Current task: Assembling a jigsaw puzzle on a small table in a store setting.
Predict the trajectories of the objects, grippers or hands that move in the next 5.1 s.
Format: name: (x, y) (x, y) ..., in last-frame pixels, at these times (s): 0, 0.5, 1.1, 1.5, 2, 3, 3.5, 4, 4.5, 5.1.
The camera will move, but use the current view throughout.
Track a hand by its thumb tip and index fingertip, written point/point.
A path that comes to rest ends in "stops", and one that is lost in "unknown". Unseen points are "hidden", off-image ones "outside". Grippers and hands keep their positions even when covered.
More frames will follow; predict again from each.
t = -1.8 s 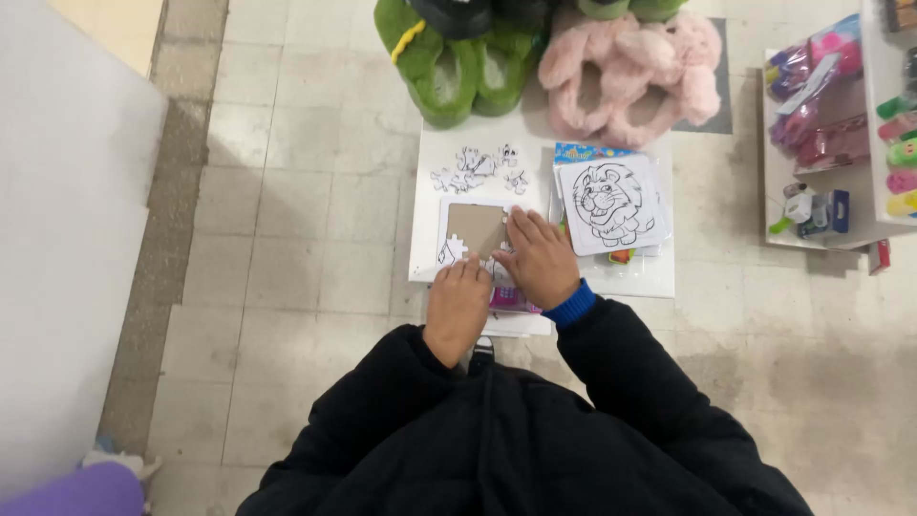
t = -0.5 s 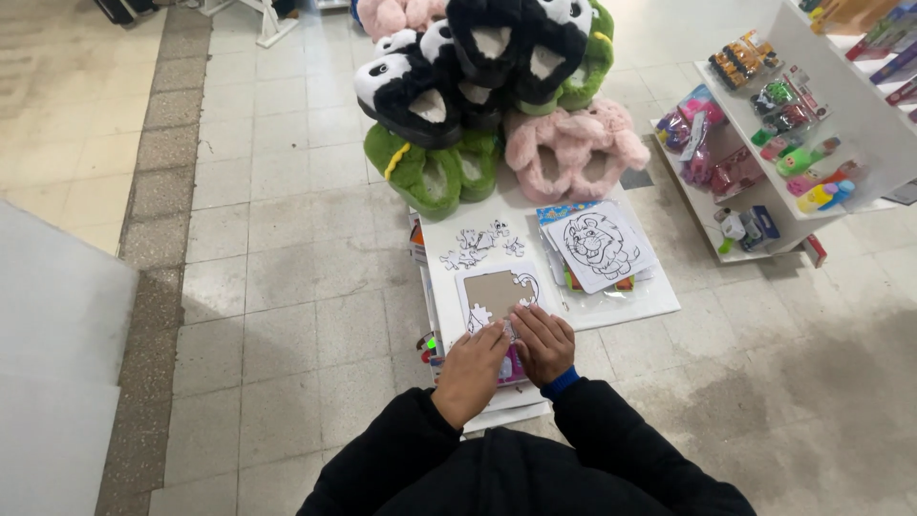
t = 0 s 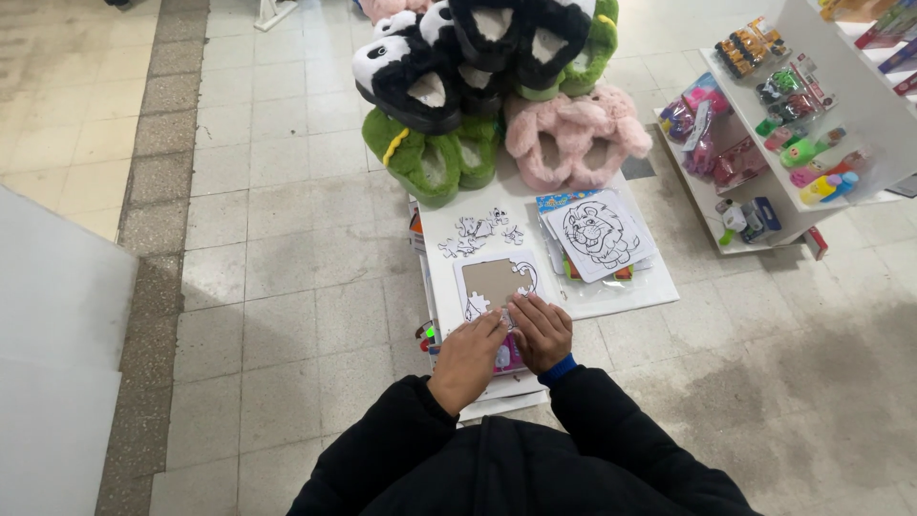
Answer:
left hand: (491, 345)/(504, 323) (494, 343)/(503, 320) (493, 337)/(497, 311) (491, 335)/(493, 311) (494, 340)/(491, 306) (498, 323)/(494, 299) (496, 319)/(492, 295) stops
right hand: (514, 325)/(512, 302) (514, 325)/(511, 304) (503, 326)/(507, 300) (503, 328)/(502, 306) (505, 321)/(501, 303) (515, 312)/(505, 293) (512, 306)/(501, 290) stops

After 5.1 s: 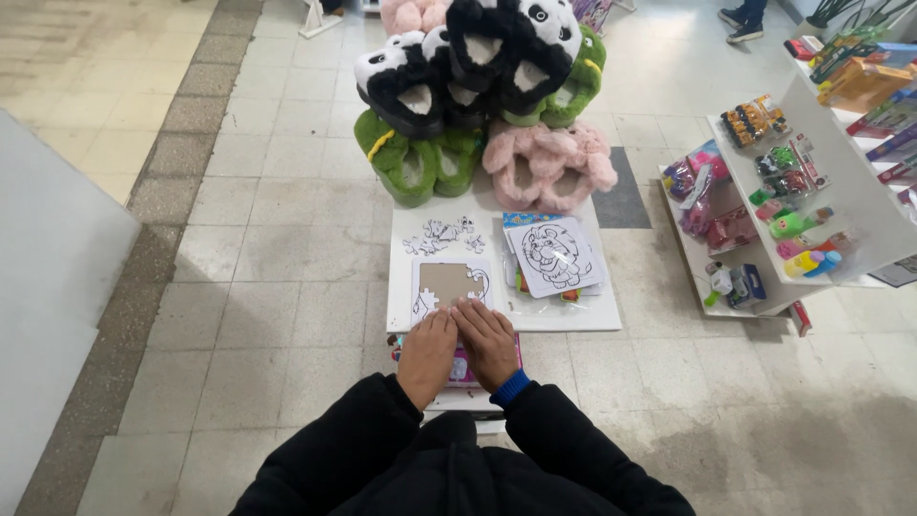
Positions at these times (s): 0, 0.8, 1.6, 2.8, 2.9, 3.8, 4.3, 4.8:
left hand: (448, 337)/(449, 313) (448, 341)/(449, 317) (447, 341)/(446, 319) (447, 344)/(444, 327) (442, 347)/(442, 327) (434, 344)/(435, 331) (443, 343)/(445, 324) (444, 350)/(446, 326)
right hand: (462, 334)/(454, 308) (462, 339)/(455, 314) (459, 338)/(452, 314) (462, 347)/(460, 326) (469, 347)/(467, 327) (478, 341)/(472, 325) (474, 345)/(467, 328) (463, 340)/(466, 316)

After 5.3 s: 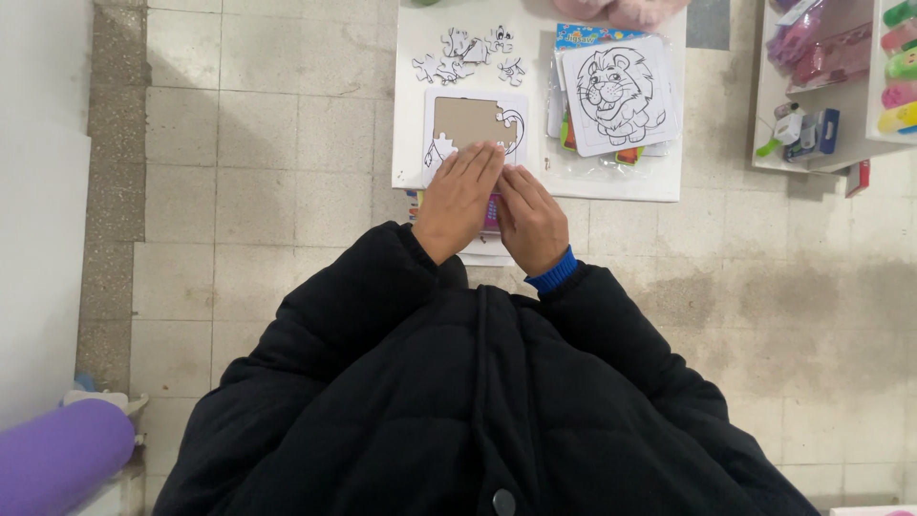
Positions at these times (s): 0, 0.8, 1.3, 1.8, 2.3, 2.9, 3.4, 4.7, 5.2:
white jigsaw piece with a curved line: (477, 50) (477, 50) (477, 50) (477, 50) (478, 103) (471, 101) (456, 149) (445, 156) (447, 167)
left hand: (484, 188)/(496, 149) (477, 211)/(496, 172) (475, 216)/(474, 175) (482, 221)/(473, 171) (478, 220)/(474, 176) (471, 211)/(471, 174) (449, 206)/(447, 179) (447, 200)/(440, 177) (448, 197)/(442, 175)
right hand: (501, 199)/(502, 173) (502, 205)/(502, 186) (505, 199)/(505, 186) (492, 126)/(485, 101) (480, 120)/(474, 86) (482, 116)/(478, 95) (467, 154)/(465, 134) (458, 151)/(460, 142) (470, 194)/(454, 170)

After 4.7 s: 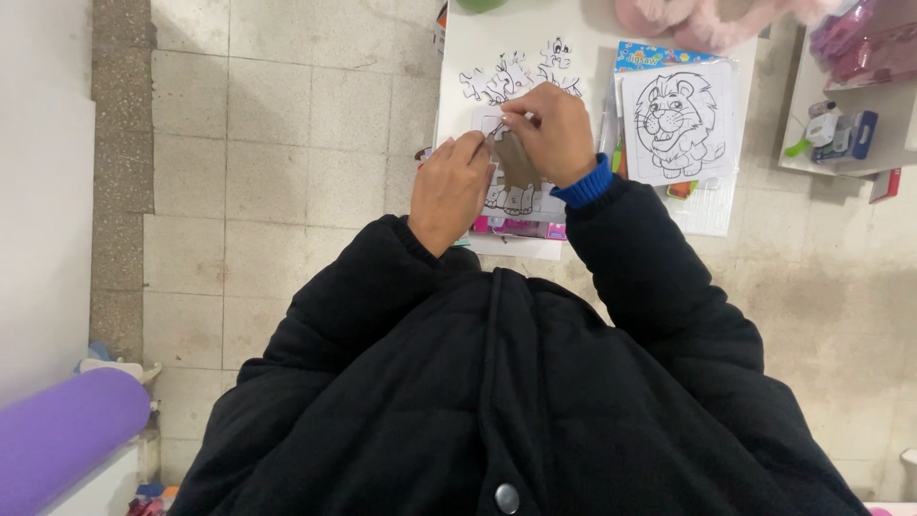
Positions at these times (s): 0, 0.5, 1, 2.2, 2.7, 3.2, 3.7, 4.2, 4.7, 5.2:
white jigsaw piece with black outlines: (513, 82) (513, 82) (513, 82) (513, 78) (515, 73) (532, 128) (523, 159) (513, 165) (525, 164) (521, 163)
right hand: (505, 119)/(507, 110) (514, 166)/(500, 140) (524, 169)/(505, 138) (509, 96)/(513, 62) (505, 91)/(506, 56) (532, 132)/(521, 116) (533, 157)/(519, 144) (521, 164)/(504, 152) (535, 172)/(522, 150) (531, 172)/(524, 168)

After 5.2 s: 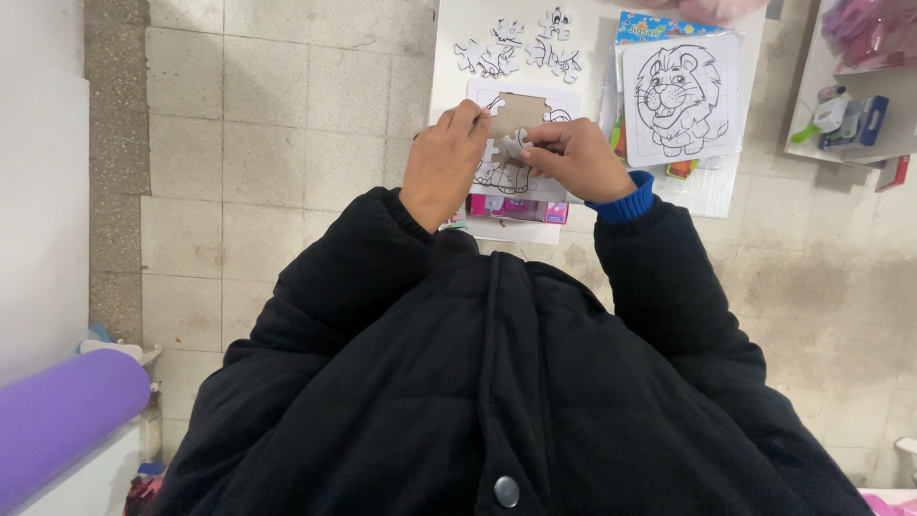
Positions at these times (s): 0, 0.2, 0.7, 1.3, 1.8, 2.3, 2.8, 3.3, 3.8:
white jigsaw piece with black outlines: (516, 143) (512, 143) (508, 143) (501, 149) (559, 104) (573, 43) (538, 51) stops
right hand: (526, 153)/(519, 149) (520, 150)/(515, 148) (519, 149)/(513, 143) (510, 152)/(510, 139) (573, 112)/(571, 96) (575, 67)/(569, 38) (568, 80)/(576, 43) (567, 74)/(574, 51) (555, 74)/(563, 46)

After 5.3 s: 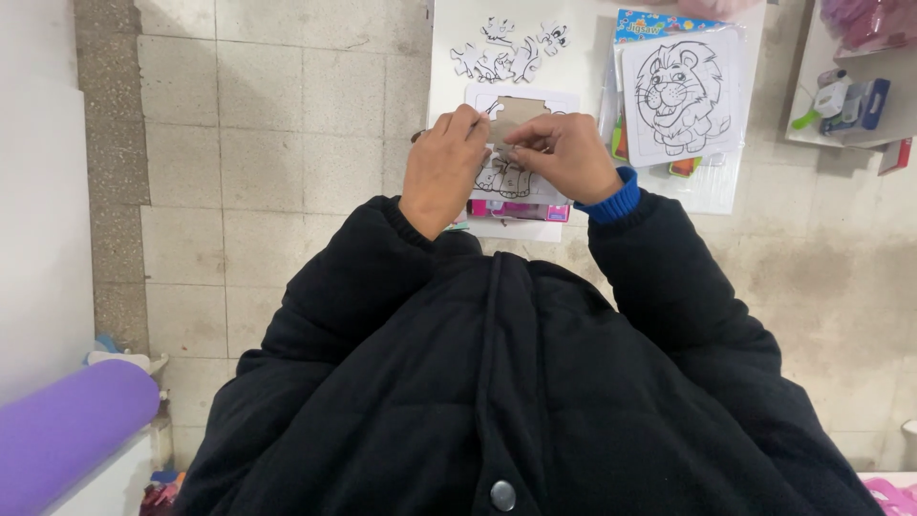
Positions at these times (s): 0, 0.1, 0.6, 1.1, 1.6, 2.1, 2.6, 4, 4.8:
white jigsaw piece with black outlines: (526, 60) (526, 60) (526, 60) (526, 60) (526, 60) (526, 60) (526, 60) (517, 64) (496, 149)
white jigsaw piece with line drawing: (506, 153) (504, 153) (498, 154) (505, 151) (503, 154) (500, 154) (501, 152) hidden (545, 78)
right hand: (512, 155)/(508, 139) (511, 156)/(508, 140) (503, 161)/(505, 141) (512, 159)/(513, 136) (514, 156)/(513, 143) (507, 155)/(515, 145) (508, 159)/(522, 145) (509, 90)/(520, 53) (509, 151)/(501, 138)

